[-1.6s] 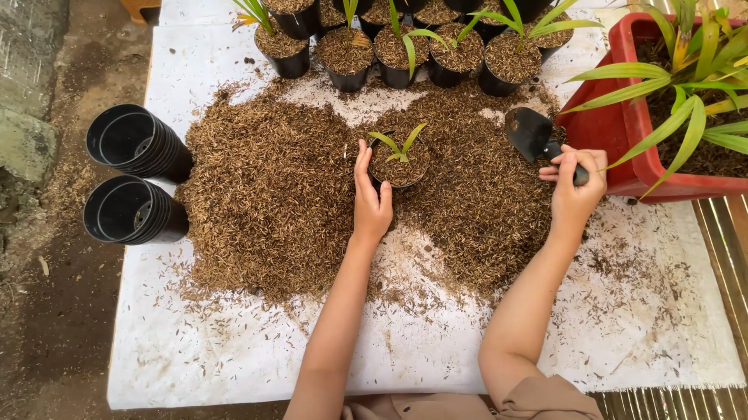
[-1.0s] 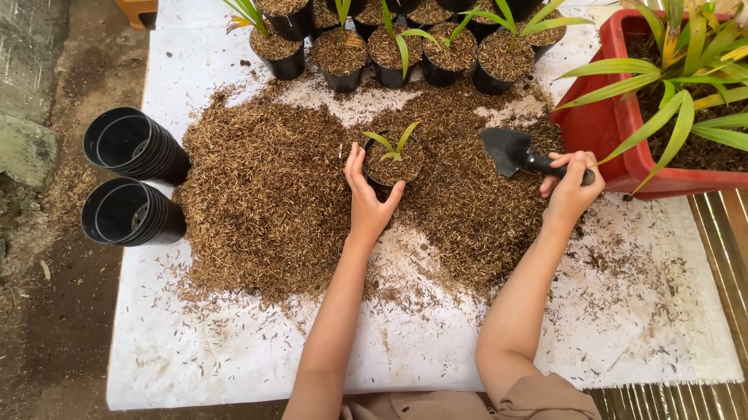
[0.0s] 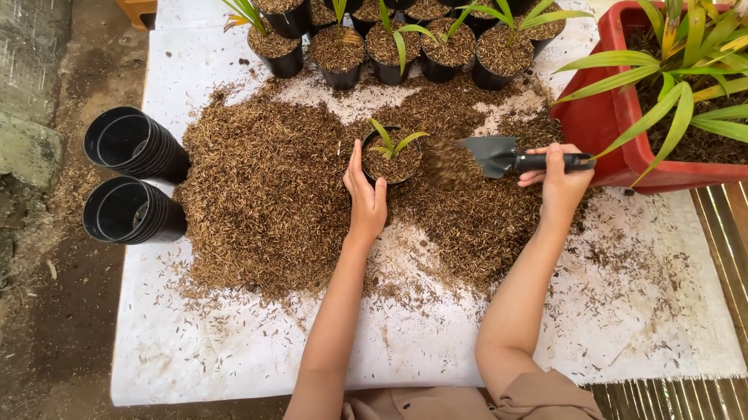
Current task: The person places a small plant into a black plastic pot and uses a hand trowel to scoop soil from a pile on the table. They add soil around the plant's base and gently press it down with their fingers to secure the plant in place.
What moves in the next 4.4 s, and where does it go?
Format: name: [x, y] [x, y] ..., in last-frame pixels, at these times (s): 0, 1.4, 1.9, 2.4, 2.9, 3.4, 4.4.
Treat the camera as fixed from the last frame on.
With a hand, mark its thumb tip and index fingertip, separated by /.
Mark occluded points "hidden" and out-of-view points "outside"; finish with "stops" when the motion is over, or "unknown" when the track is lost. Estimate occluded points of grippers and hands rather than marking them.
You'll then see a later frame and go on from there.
black hand trowel: [517, 160] [456, 127] [482, 139] [479, 149] [507, 147] [537, 133] [506, 156]
left hand: [377, 178]/[357, 144] [377, 177]/[373, 154] [397, 180]/[398, 156] [392, 174]/[393, 151] [392, 174]/[392, 149] [387, 178]/[391, 160] [395, 177]/[365, 157]
right hand: [555, 144]/[541, 153] [491, 139]/[483, 136] [531, 141]/[518, 144] [518, 148]/[508, 153] [543, 153]/[531, 154] [563, 149]/[555, 146] [551, 149]/[531, 154]

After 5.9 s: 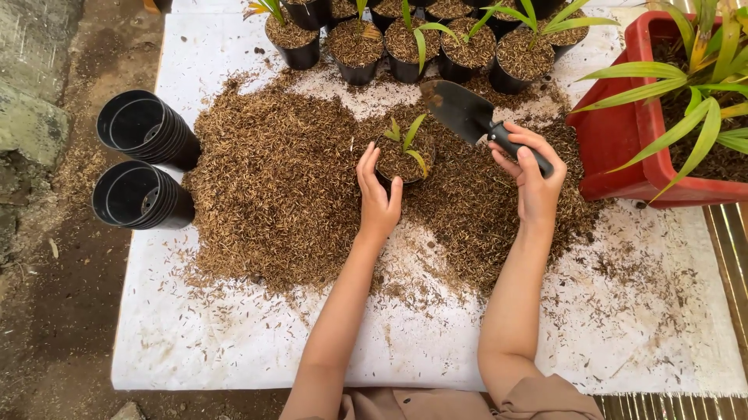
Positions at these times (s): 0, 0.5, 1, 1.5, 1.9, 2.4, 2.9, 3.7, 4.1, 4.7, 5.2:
black hand trowel: [483, 124] [484, 145] [481, 132] [503, 112] [509, 131] [479, 129] [497, 134] [490, 130] [484, 131] [490, 129] [476, 123]
left hand: [398, 176]/[379, 148] [389, 173]/[371, 143] [410, 175]/[377, 147] [380, 173]/[364, 140] [385, 172]/[366, 140] [392, 173]/[370, 141] [413, 185]/[369, 140] [412, 183]/[375, 144] [412, 182]/[377, 146] [406, 181]/[378, 141] [390, 177]/[374, 145]
right hand: [518, 147]/[507, 141] [506, 174]/[508, 135] [495, 154]/[499, 139] [474, 147]/[480, 127] [461, 144]/[476, 124] [444, 150]/[457, 131] [451, 149]/[465, 128] [452, 137]/[468, 121] [447, 139]/[463, 121] [450, 136]/[462, 115] [442, 133]/[448, 115]

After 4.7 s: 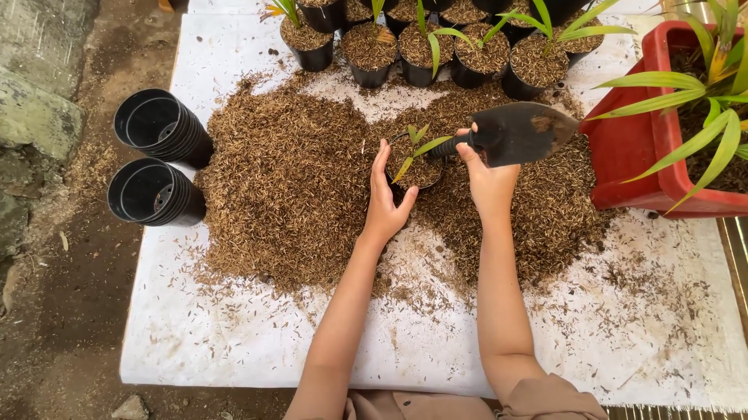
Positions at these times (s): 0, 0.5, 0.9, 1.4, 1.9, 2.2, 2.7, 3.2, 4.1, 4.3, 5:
black hand trowel: [503, 136] [488, 130] [489, 128] [501, 129] [494, 133] [477, 133] [486, 133] [486, 135] [484, 137] [485, 131] [477, 139]
left hand: [416, 186]/[389, 146] [400, 182]/[385, 150] [422, 183]/[387, 154] [394, 174]/[379, 146] [418, 182]/[386, 155] [402, 179]/[380, 149] [420, 182]/[386, 154] [398, 174]/[385, 150] [414, 181]/[391, 155] [404, 179]/[388, 152] [417, 180]/[389, 155]
right hand: [461, 142]/[474, 122] [453, 140]/[460, 122] [453, 142]/[458, 124] [472, 137]/[470, 120] [466, 137]/[466, 124] [450, 146]/[449, 135] [459, 140]/[459, 126] [459, 148]/[459, 132] [458, 140]/[455, 124] [461, 140]/[457, 126] [454, 140]/[450, 125]

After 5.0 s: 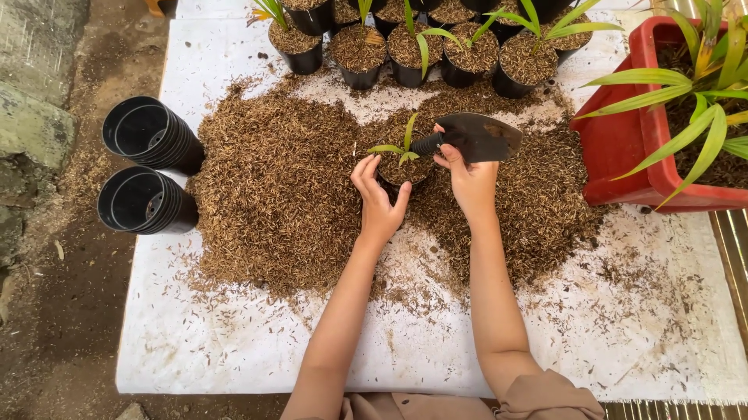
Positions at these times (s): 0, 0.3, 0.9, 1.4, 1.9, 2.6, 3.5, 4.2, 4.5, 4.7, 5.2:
black hand trowel: [466, 139] [478, 137] [468, 136] [492, 132] [488, 130] [495, 128] [519, 113] [510, 157] [526, 151] [529, 148] [550, 144]
left hand: [409, 181]/[380, 157] [395, 180]/[379, 155] [408, 180]/[380, 155] [391, 179]/[372, 144] [417, 184]/[376, 149] [400, 179]/[373, 147] [396, 180]/[374, 149] stops
right hand: [443, 141]/[439, 126] [449, 141]/[446, 124] [446, 143]/[443, 128] [465, 136]/[461, 119] [460, 141]/[456, 127] [465, 136]/[462, 120] [500, 135]/[486, 127] [522, 185]/[537, 167] [540, 175]/[548, 149] [547, 161]/[553, 146] [568, 161]/[567, 150]

